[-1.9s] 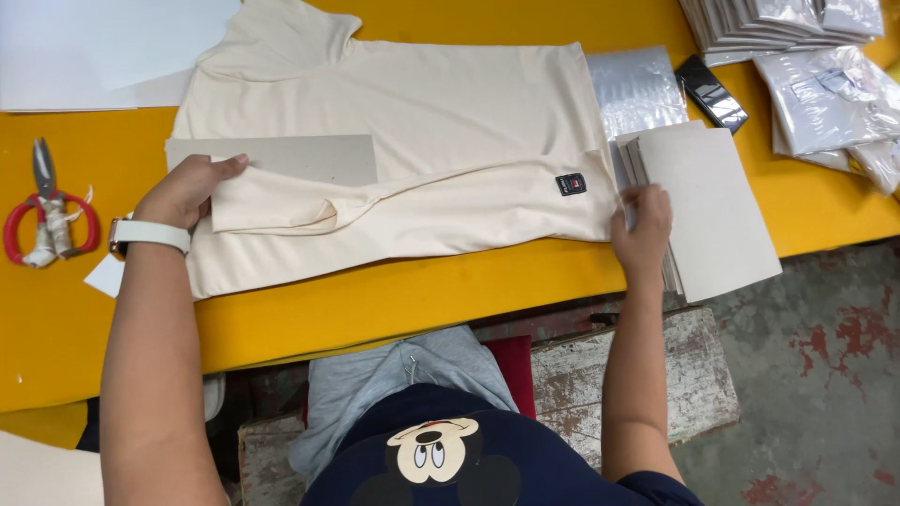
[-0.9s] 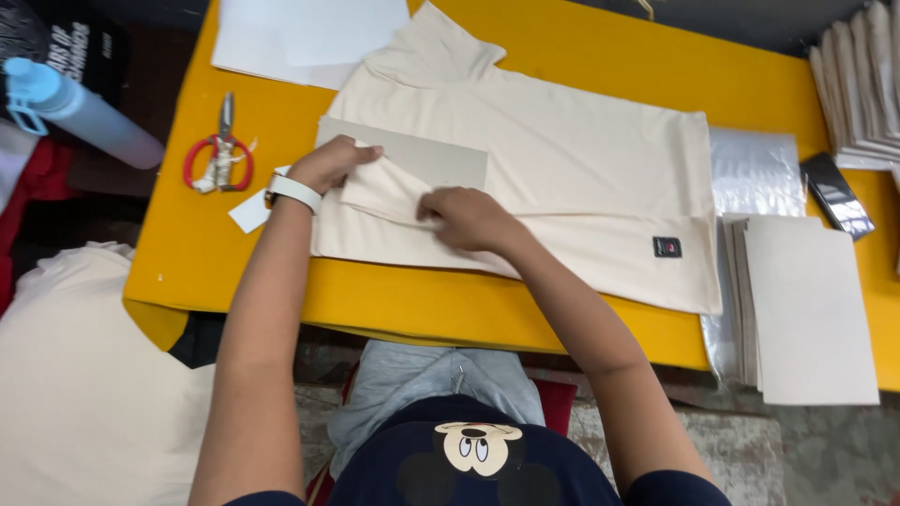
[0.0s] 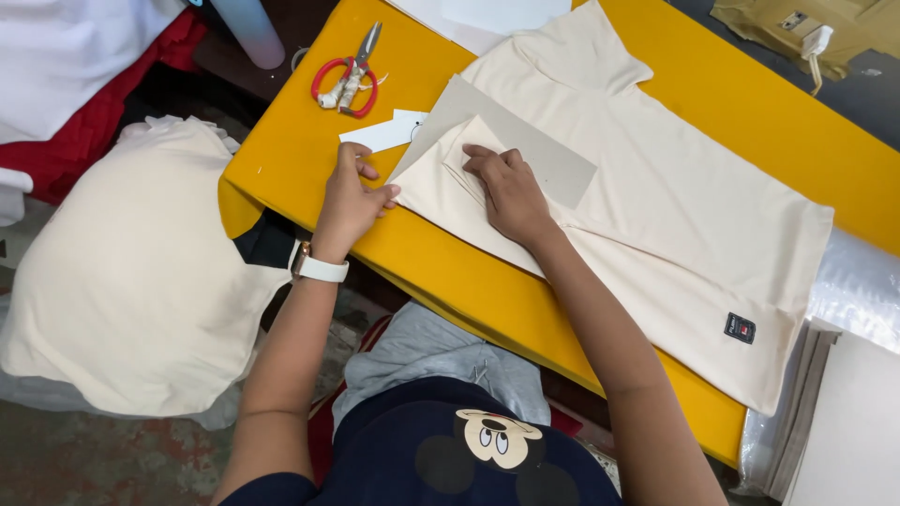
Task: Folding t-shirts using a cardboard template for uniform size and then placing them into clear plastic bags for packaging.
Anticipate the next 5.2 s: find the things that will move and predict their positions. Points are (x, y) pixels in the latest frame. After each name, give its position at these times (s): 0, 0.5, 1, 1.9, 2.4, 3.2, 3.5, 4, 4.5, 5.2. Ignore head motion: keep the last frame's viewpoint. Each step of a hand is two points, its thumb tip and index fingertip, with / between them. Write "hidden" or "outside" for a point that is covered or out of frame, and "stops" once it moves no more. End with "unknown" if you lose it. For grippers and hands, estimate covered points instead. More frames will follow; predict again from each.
cream t-shirt: (612, 225) (619, 201) (614, 200) (586, 242) (580, 231) (593, 237) (588, 234) (589, 232) (603, 237) (588, 236)
left hand: (390, 187)/(364, 153) (487, 168)/(491, 124) (485, 163)/(489, 122) (507, 137)/(506, 98) (530, 170)/(518, 117) (533, 166)/(519, 118) (529, 157)/(518, 117) (511, 148)/(515, 117) (504, 130)/(508, 140) (505, 149)/(507, 115)
right hand: (483, 176)/(471, 168) (509, 135)/(494, 130) (587, 58)/(593, 49) (439, 261)/(459, 248) (738, 258)/(726, 225) (771, 357)/(766, 344) (811, 286)/(807, 273) (772, 300)/(792, 284) (563, 230)/(557, 224) (644, 223)/(656, 191)

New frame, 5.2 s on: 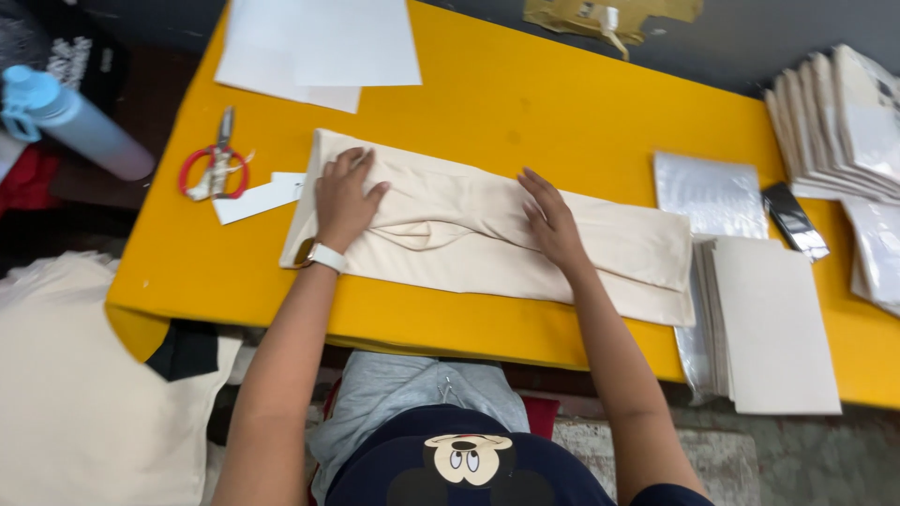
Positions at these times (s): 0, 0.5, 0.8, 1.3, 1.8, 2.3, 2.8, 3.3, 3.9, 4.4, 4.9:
cream t-shirt: (485, 232) (483, 231) (486, 231) (481, 229) (354, 198) (341, 193) (484, 236) (476, 224) (480, 212) (487, 220) (478, 217)
left hand: (383, 182)/(374, 152) (378, 183)/(383, 156) (450, 190)/(440, 160) (411, 194)/(407, 166) (343, 199)/(331, 189) (334, 128)/(337, 117) (414, 172)/(413, 177) (414, 161)/(408, 165) (501, 253)/(498, 213) (472, 229)/(476, 193) (406, 168)/(396, 169)
right hand: (526, 205)/(524, 174) (659, 287)/(653, 264) (645, 226)/(634, 205) (664, 258)/(692, 266) (347, 96)/(353, 78) (477, 173)/(475, 159) (583, 247)/(580, 242) (518, 148)/(522, 151) (526, 223)/(515, 193) (567, 234)/(575, 212) (525, 172)/(529, 163)

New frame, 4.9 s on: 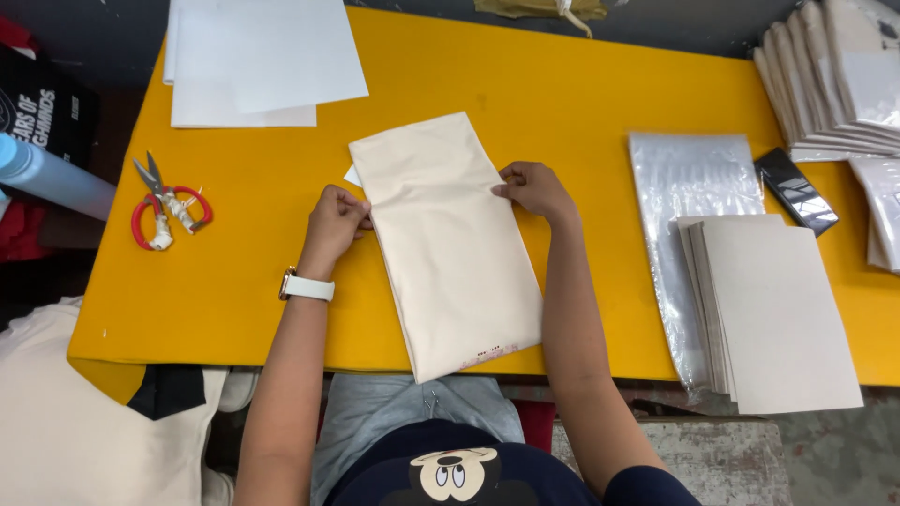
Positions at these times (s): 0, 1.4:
right hand: (492, 194)/(497, 183) (496, 177)/(507, 162)

